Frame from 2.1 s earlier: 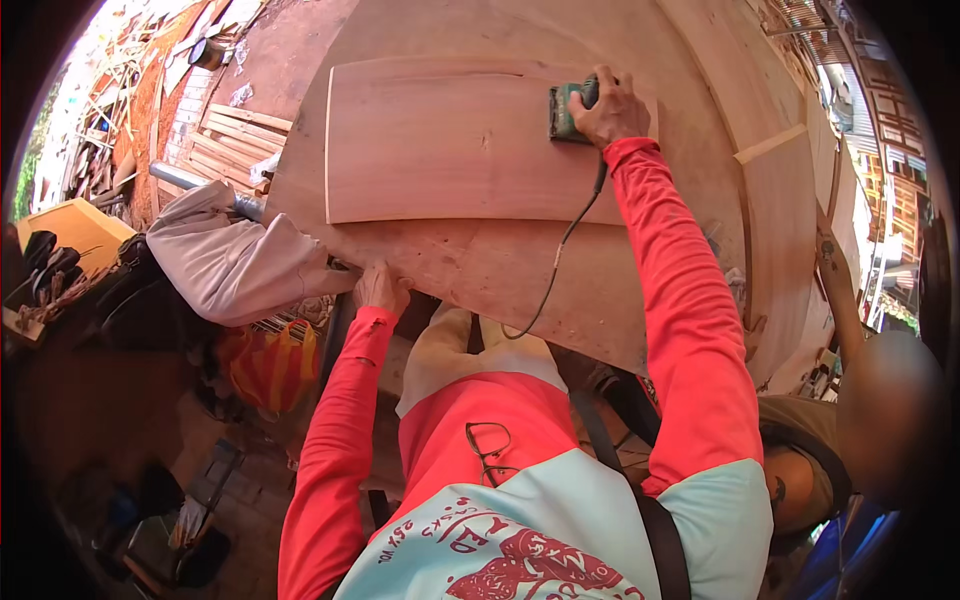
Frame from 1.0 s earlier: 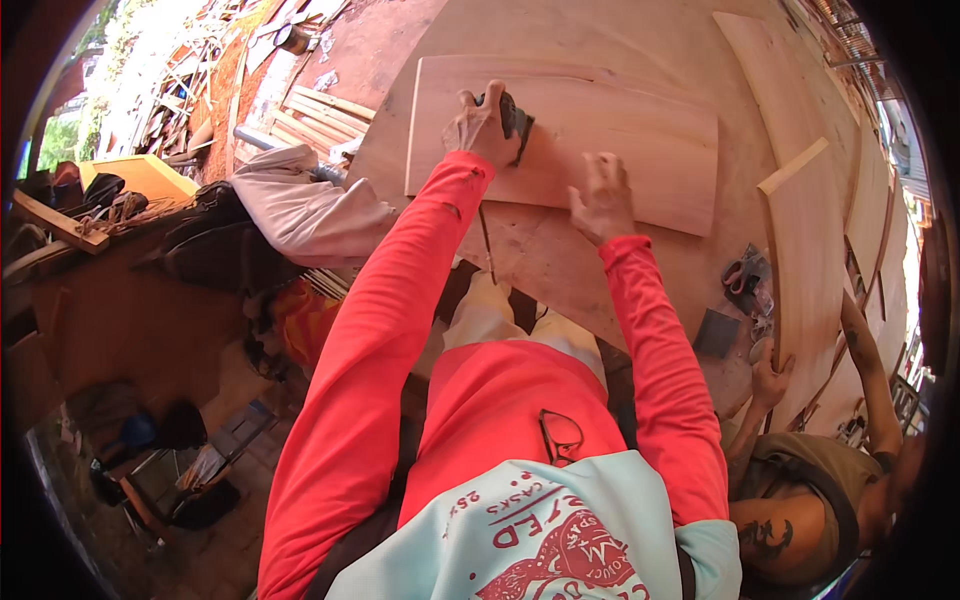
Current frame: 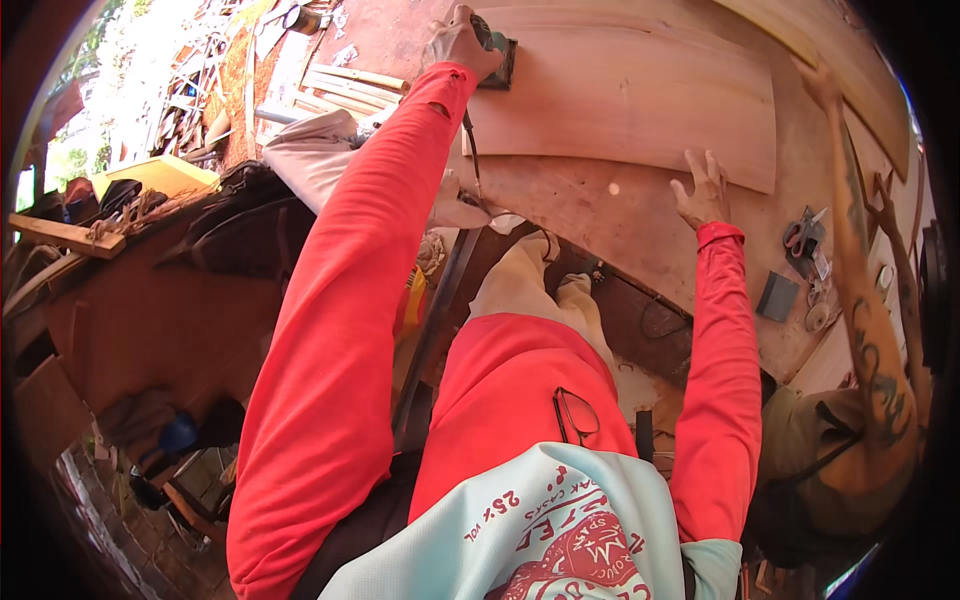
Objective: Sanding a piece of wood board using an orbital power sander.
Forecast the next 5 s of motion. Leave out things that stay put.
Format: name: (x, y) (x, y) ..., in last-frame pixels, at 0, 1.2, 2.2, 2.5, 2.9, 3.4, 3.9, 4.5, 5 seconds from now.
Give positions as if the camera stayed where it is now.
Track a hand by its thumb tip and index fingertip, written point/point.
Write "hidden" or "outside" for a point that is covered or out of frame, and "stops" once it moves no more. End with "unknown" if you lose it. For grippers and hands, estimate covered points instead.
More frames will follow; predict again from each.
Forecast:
green orbital power sander: (490, 57) (485, 50) (509, 137) (595, 110) (654, 100) (557, 39) (693, 45) (724, 81) (689, 103)
left hand: (492, 52)/(470, 15) (491, 43)/(460, 13) (512, 136)/(483, 100) (594, 115)/(583, 72) (650, 101)/(646, 58) (563, 33)/outside (710, 39)/(697, 8) (727, 73)/(732, 42) (707, 95)/(715, 58)
right hand: (671, 185)/(683, 147) (678, 188)/(700, 155) (688, 183)/(701, 150) (704, 189)/(717, 157) (705, 203)/(709, 164) (709, 209)/(708, 171) (704, 210)/(707, 175) (700, 205)/(724, 189) (577, 367)/(585, 368)

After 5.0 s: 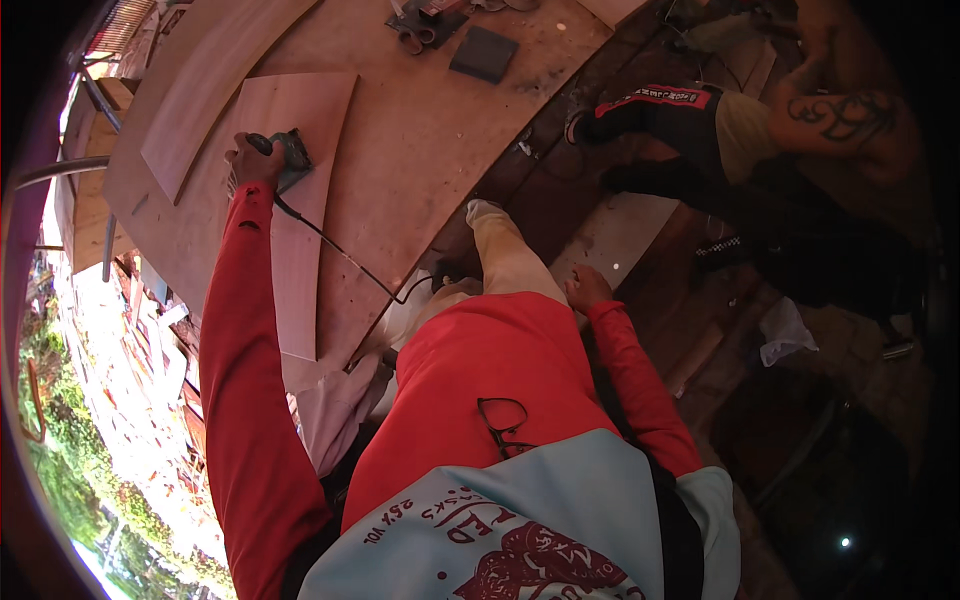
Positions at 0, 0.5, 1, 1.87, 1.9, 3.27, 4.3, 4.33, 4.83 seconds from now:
green orbital power sander: (286, 157) (300, 168) (266, 198) (269, 238) (270, 239) (258, 167) (306, 144) (304, 155) (297, 312)
left hand: (275, 142)/(243, 133) (288, 158)/(248, 149) (247, 182)/(212, 185) (256, 220)/(220, 233) (255, 221)/(219, 234) (249, 160)/(220, 160) (307, 139)/(273, 132) (304, 154)/(269, 149) (287, 308)/(260, 326)
right hand: (563, 281)/(570, 269) (569, 349)/(573, 346) (654, 305)/(652, 306) (672, 301)/(669, 300) (672, 298)/(670, 297) (638, 211)/(635, 212) (607, 147)/(611, 158) (603, 139)/(608, 150) (521, 89)/(516, 92)

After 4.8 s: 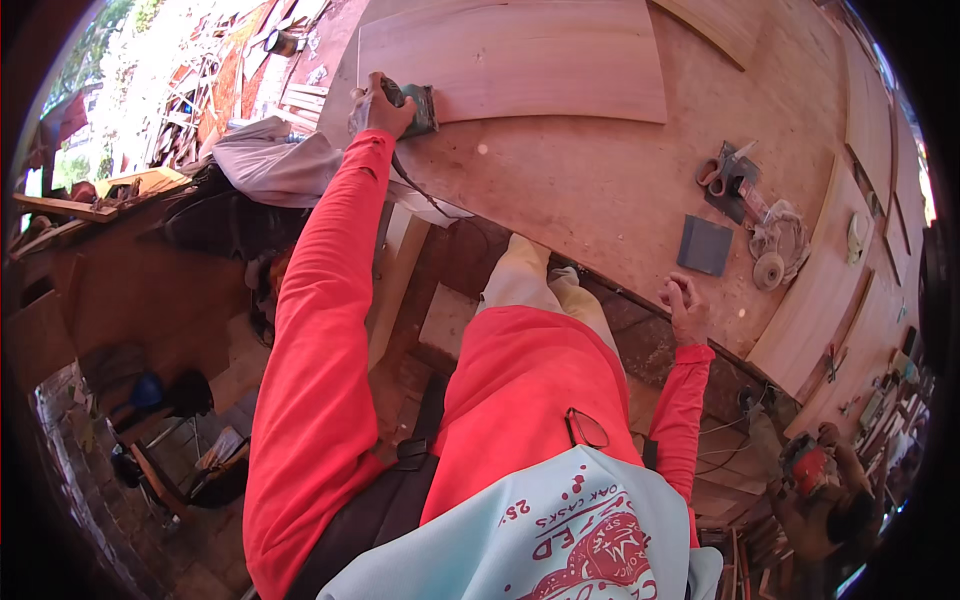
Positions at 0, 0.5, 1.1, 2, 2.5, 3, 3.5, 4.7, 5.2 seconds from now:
green orbital power sander: (413, 108) (432, 72) (493, 61) (428, 76) (391, 44) (415, 55) (465, 93) (551, 83) (422, 91)
left hand: (414, 97)/(388, 74) (430, 61)/(404, 39) (493, 54)/(475, 25) (427, 69)/(406, 46) (389, 36)/(367, 18) (411, 47)/(387, 25) (464, 86)/(440, 57) (576, 78)/(571, 62) (419, 77)/(436, 74)
right hand: (673, 284)/(670, 278) (645, 199)/(653, 181) (633, 166)/(643, 135) (563, 160)/(561, 116) (511, 99)/(516, 58) (534, 158)/(533, 108) (570, 151)/(574, 107) (528, 57)/(574, 51) (406, 78)/(441, 66)

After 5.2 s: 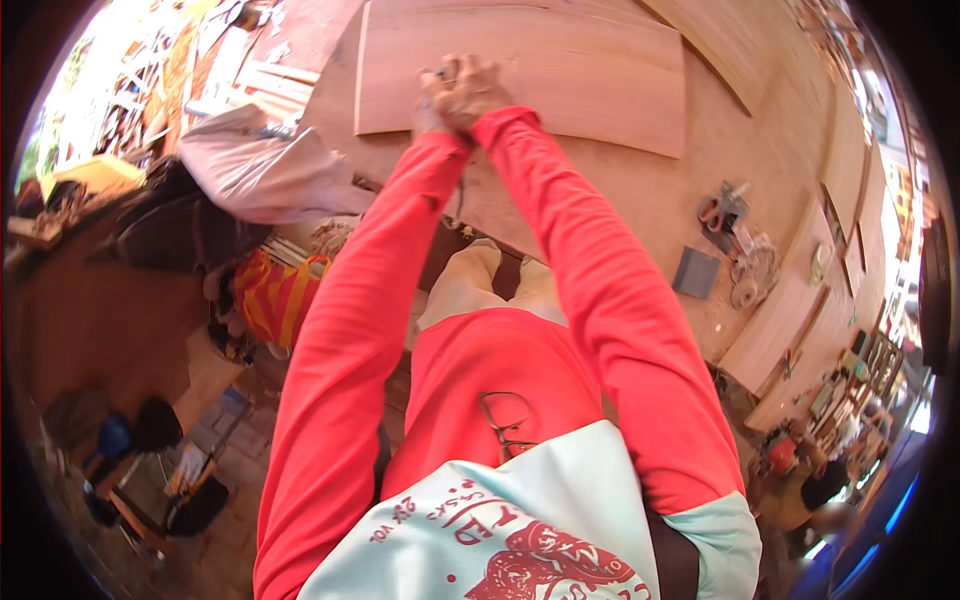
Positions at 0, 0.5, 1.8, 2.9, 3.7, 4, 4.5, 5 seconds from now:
green orbital power sander: (447, 90) (544, 91) (609, 97) (563, 111) (610, 108) (587, 117) (636, 122) (648, 117)
left hand: (445, 73)/(462, 72) (560, 90)/(549, 89) (506, 192)/(503, 170) (407, 241)/(402, 227) (445, 215)/(442, 202) (465, 194)/(465, 182) (548, 146)/(564, 109) (543, 150)/(555, 116)
right hand: (438, 75)/(471, 65) (525, 79)/(557, 71) (612, 75)/(642, 67) (569, 80)/(598, 71) (613, 82)/(639, 77) (594, 93)/(620, 84) (646, 102)/(669, 102) (660, 93)/(682, 96)

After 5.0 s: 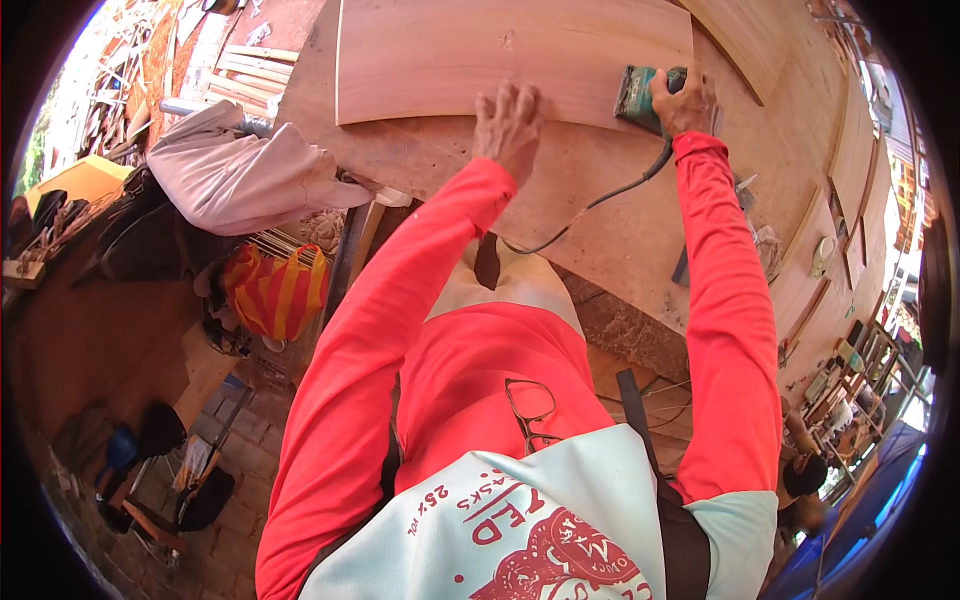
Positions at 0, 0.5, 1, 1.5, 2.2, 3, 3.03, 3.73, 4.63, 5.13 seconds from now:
green orbital power sander: (643, 96) (593, 72) (684, 98) (667, 92) (592, 92) (530, 51) (516, 52) (498, 76) (505, 62) (503, 60)
left hand: (529, 133)/(541, 97) (471, 122)/(473, 80) (588, 146)/(600, 107) (589, 147)/(605, 110) (415, 172)/(403, 167) (421, 166)/(406, 166) (419, 166)/(403, 166) (402, 219)/(394, 218) (389, 238)/(382, 238) (377, 249)/(373, 248)
right hand: (657, 72)/(681, 74) (603, 45)/(631, 42) (699, 75)/(719, 77) (683, 66)/(703, 68) (598, 65)/(627, 57) (537, 23)/(570, 14) (525, 24)/(558, 12) (506, 44)/(533, 31) (506, 31)/(530, 25) (509, 25)/(532, 19)

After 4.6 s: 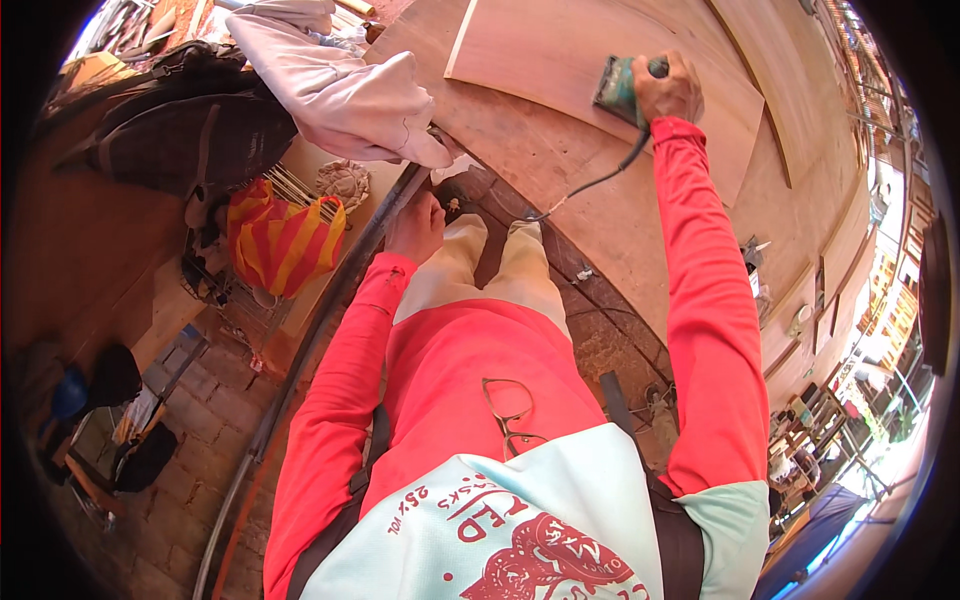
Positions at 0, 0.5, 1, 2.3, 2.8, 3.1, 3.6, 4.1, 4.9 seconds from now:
green orbital power sander: (624, 87) (621, 84) (565, 61) (466, 52) (470, 58) (532, 56) (554, 30) (540, 4) (565, 90)
left hand: (442, 212)/(433, 210) (425, 221)/(420, 218) (424, 227)/(420, 225) (403, 234)/(399, 235) (402, 233)/(398, 235) (400, 232)/(396, 234) (408, 253)/(404, 255) (420, 278)/(418, 278) (405, 280)/(404, 282)
right hand: (639, 62)/(657, 66) (641, 58)/(659, 61) (573, 32)/(595, 29) (466, 18)/(490, 6) (472, 22)/(498, 11) (537, 23)/(561, 16) (530, 5)/(545, 4) outside (572, 56)/(592, 46)

